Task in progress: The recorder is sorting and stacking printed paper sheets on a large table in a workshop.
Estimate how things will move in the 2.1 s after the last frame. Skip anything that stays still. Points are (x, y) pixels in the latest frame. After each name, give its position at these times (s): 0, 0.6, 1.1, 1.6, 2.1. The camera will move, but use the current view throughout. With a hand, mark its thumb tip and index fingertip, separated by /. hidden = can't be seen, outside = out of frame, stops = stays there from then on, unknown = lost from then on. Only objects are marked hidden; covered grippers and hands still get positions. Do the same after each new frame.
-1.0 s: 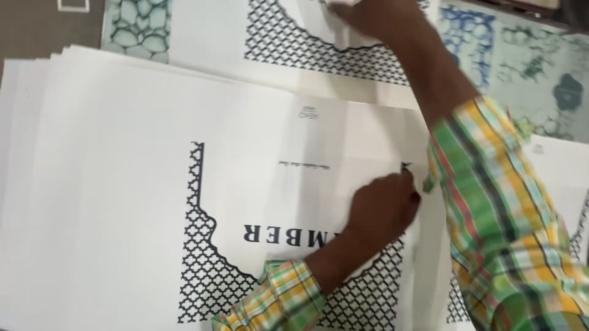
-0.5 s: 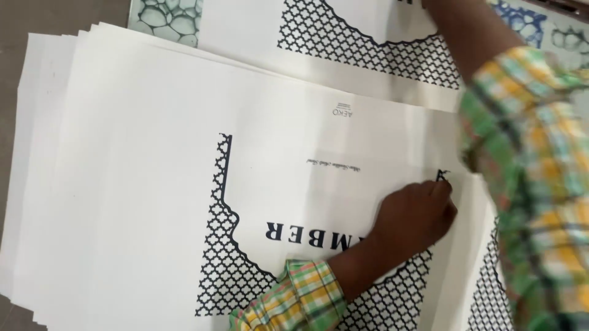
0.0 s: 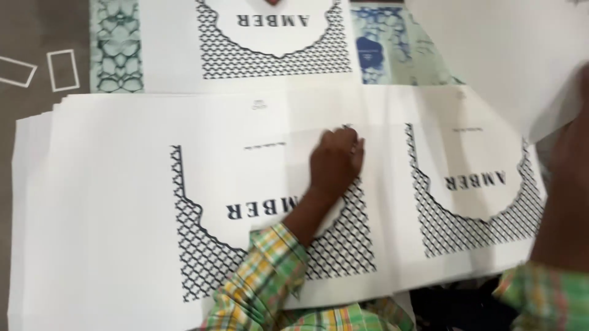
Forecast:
white AMBER printed sheet with black lattice pattern: hidden (476, 194) (461, 200) (456, 207) (453, 208)
left hand: (361, 144)/(354, 146) (347, 159)/(347, 136) (345, 155)/(346, 135) (340, 156)/(342, 130) (345, 154)/(344, 130)

